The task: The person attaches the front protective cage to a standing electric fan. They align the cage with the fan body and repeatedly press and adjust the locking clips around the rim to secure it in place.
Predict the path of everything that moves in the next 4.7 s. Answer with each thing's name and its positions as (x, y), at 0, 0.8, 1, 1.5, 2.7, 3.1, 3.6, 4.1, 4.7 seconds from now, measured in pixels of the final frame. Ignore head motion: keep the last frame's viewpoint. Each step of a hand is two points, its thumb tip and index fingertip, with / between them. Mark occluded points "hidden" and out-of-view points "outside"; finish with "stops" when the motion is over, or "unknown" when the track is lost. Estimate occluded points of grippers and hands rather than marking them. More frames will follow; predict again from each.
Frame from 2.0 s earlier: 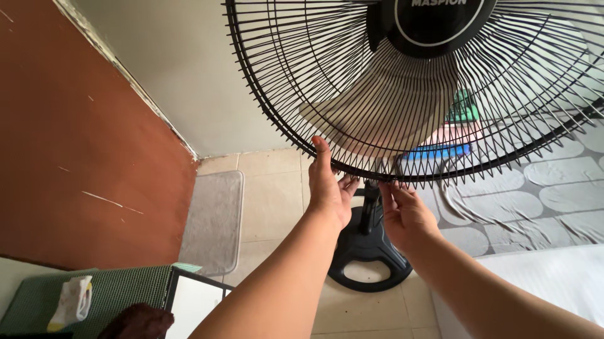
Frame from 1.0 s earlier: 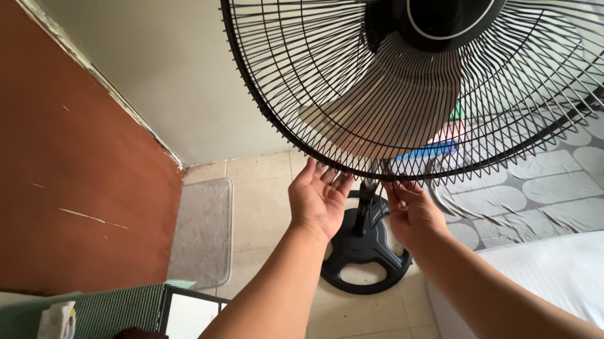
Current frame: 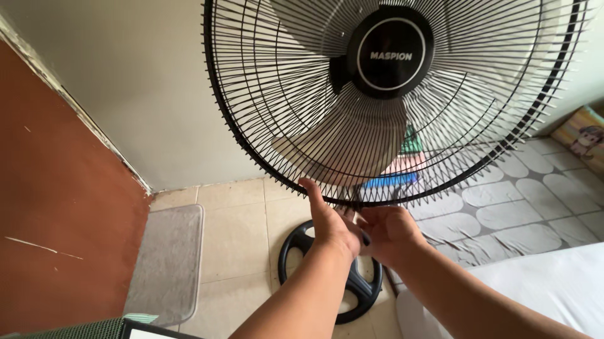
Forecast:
round black wire fan cage: (391, 56) (377, 61) (376, 69) (380, 77) (361, 73) (364, 71) (367, 70) (368, 72) (371, 66)
left hand: (300, 183)/(328, 190) (301, 181)/(319, 194) (305, 182)/(318, 197) (310, 178)/(326, 216) (316, 168)/(312, 230) (316, 167)/(314, 229) (318, 168)/(314, 222) (320, 167)/(322, 196) (321, 163)/(318, 199)
right hand: (371, 209)/(361, 206) (421, 190)/(408, 202) (464, 82)/(447, 96) outside outside outside outside outside outside

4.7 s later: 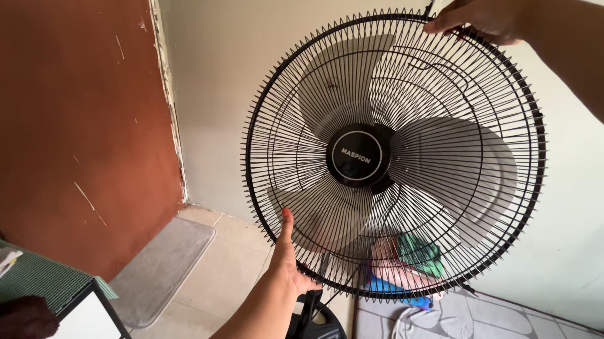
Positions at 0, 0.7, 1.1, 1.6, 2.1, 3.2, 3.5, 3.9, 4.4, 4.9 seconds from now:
round black wire fan cage: (357, 155) (352, 160) (346, 153) (330, 148) (312, 137) (311, 137) (315, 136) (321, 139) (342, 152) (362, 153)
left hand: (284, 209)/(284, 241) (276, 215)/(280, 241) (269, 250)/(292, 258) (269, 246)/(295, 248) (257, 232)/(294, 233) (257, 232)/(285, 234) (257, 236)/(282, 240) (261, 237)/(278, 254) (235, 205)/(258, 212) (237, 196)/(253, 203)
right hand: (429, 31)/(436, 28) (440, 22)/(444, 25) (438, 14)/(441, 26) (526, 119)/(525, 119) (424, 268)/(426, 260) (416, 266)/(416, 260) (422, 260)/(418, 262) (423, 260)/(419, 259) (437, 270)/(432, 266) (439, 279)/(439, 271)

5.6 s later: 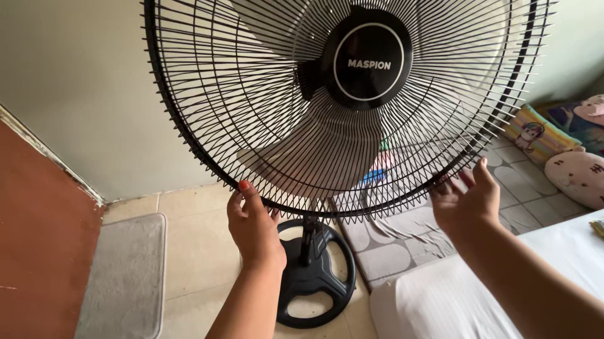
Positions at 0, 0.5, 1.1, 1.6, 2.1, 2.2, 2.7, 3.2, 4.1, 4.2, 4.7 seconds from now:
round black wire fan cage: (369, 64) (360, 71) (362, 76) (364, 71) (358, 86) (356, 89) (348, 96) (375, 94) (370, 94) (369, 95) (364, 97)
left hand: (242, 184)/(247, 189) (240, 186)/(244, 184) (239, 187)/(246, 187) (207, 175)/(229, 172) (147, 30)/(161, 30) (152, 26)/(164, 19) (152, 6)/outside outside (153, 15)/(167, 51) (153, 12)/(167, 48) (168, 17)/(170, 25)
right hand: (486, 159)/(455, 168) (479, 165)/(411, 183) (466, 166)/(429, 186) (472, 162)/(429, 188) (466, 170)/(425, 195) (461, 175)/(423, 198) (464, 172)/(424, 191) (472, 165)/(431, 188) (475, 166)/(431, 198) (477, 167)/(432, 198) (474, 169)/(427, 193)

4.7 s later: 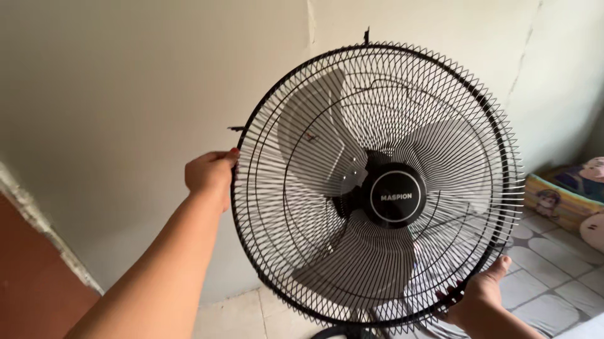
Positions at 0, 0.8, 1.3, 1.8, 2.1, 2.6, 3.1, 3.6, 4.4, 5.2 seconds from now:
round black wire fan cage: (395, 197) (392, 192) (394, 190) (393, 191) (391, 189) (388, 186) (387, 176) (383, 178) (384, 187) (381, 183)
left hand: (238, 149)/(238, 154) (258, 279)/(260, 270) (243, 268)/(216, 254) (259, 271)/(261, 272) (255, 271)/(261, 274) (295, 320)/(324, 313) (315, 309)/(362, 304) (312, 317)/(344, 303) (311, 309)/(339, 317) (328, 275)/(330, 301)
right hand: (505, 254)/(465, 275) (506, 255)/(460, 275) (510, 255)/(465, 277) (509, 256)/(459, 272) (509, 257)/(459, 278) (511, 254)/(455, 267) (503, 247)/(451, 264) (501, 251)/(454, 267) (426, 148)/(437, 101) (409, 162)/(400, 116)

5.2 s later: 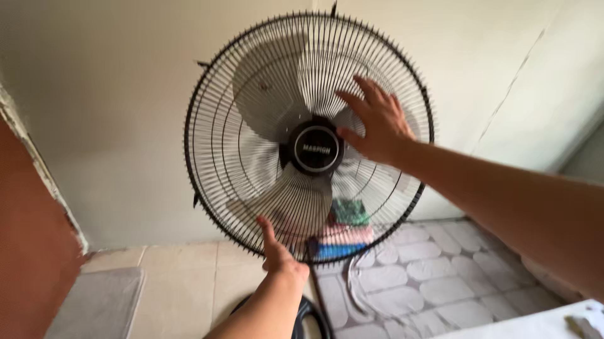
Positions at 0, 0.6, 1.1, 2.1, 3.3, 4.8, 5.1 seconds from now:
round black wire fan cage: (316, 149) (309, 155) (309, 151) (300, 151) (303, 146) (295, 148) (294, 149)
left hand: (255, 217)/(262, 248) (252, 221)/(261, 262) (254, 224)/(267, 256) (249, 226)/(262, 263) (256, 222)/(260, 262) (246, 219)/(247, 260) (247, 219)/(245, 258)
right hand: (339, 133)/(338, 91) (323, 72)/(327, 33) (333, 31)/(343, 9) (337, 6)/(327, 0) (346, 7)/outside outside/(331, 1) outside/(332, 2)

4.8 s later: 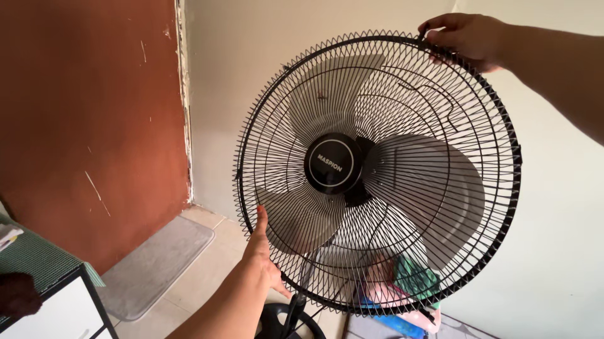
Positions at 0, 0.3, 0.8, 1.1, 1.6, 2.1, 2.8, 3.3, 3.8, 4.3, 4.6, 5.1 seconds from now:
round black wire fan cage: (330, 163) (330, 163) (327, 160) (327, 163) (330, 163) (328, 163) (330, 167) (325, 164) (329, 170) (319, 168) (321, 175) (329, 164)
left hand: (260, 205)/(257, 246) (260, 206)/(256, 243) (257, 204)/(259, 246) (258, 204)/(259, 248) (260, 204)/(257, 244) (258, 204)/(255, 245) (264, 210)/(259, 254) (261, 212)/(257, 250) (260, 209)/(258, 253) (253, 208)/(249, 249) (260, 213)/(209, 227) (332, 187)/(342, 146)
right hand: (429, 34)/(420, 35) (427, 28)/(422, 37) (424, 18)/(416, 36) (430, 18)/(424, 38) (425, 19)/(426, 25) (423, 30)/(431, 30) (415, 42)/(410, 39) (400, 28)/(398, 38) (413, 41)/(404, 48) (495, 163)/(543, 151) (452, 239)/(485, 252) (465, 231)/(469, 240)

